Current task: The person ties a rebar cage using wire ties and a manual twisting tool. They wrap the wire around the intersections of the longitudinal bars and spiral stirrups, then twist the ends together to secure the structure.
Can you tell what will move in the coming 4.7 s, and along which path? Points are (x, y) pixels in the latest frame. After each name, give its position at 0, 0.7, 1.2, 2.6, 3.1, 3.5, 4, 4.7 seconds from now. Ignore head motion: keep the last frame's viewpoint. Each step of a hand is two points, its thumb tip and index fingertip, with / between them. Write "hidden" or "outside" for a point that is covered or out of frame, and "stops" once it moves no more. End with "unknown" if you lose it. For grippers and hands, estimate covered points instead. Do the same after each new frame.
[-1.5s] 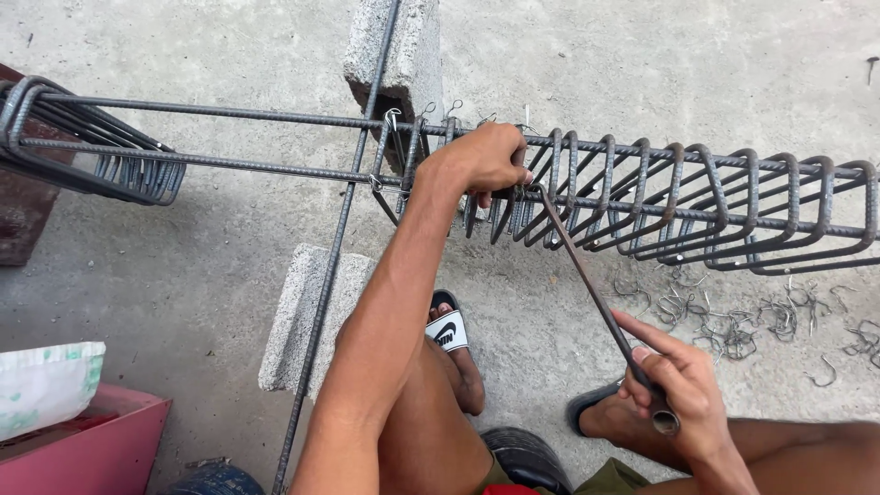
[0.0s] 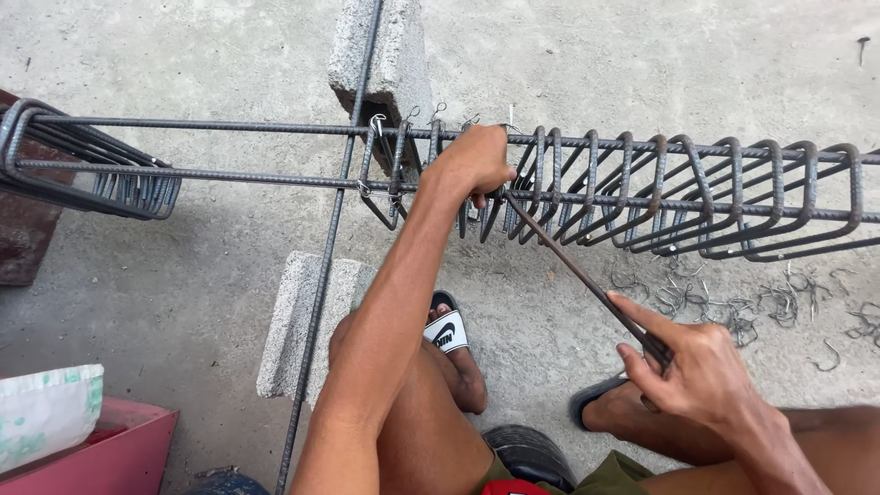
metal hooked wire twisting tool: (594, 289) (614, 265) (617, 263) (595, 291) (592, 296) (567, 307) (590, 281) (577, 291)
left hand: (498, 184)/(494, 190) (502, 225)/(482, 189) (497, 209)/(493, 185) (514, 186)/(499, 184) (518, 185)/(500, 187) (516, 180)/(498, 185) stops
right hand: (624, 355)/(616, 296) (662, 322)/(634, 279) (665, 316)/(636, 277) (639, 349)/(620, 303) (625, 352)/(593, 310) (594, 361)/(561, 318) (625, 352)/(618, 293) (609, 357)/(600, 306)

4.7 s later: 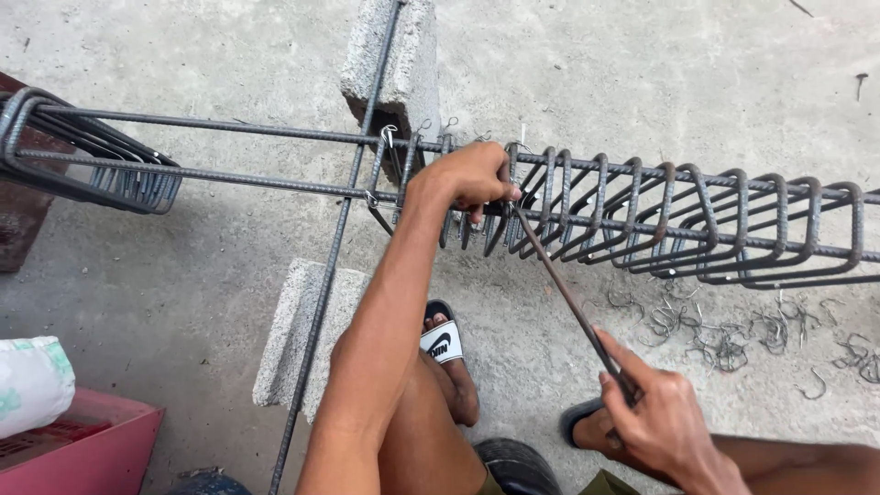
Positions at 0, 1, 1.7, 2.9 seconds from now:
metal hooked wire twisting tool: (576, 311) (601, 291) (546, 220) (500, 216)
left hand: (517, 198)/(501, 199) (515, 227)/(505, 199) (487, 140)/(470, 149) (478, 119)/(462, 126)
right hand: (605, 380)/(598, 328) (623, 357)/(611, 311) (555, 272)/(546, 239) (496, 265)/(498, 240)

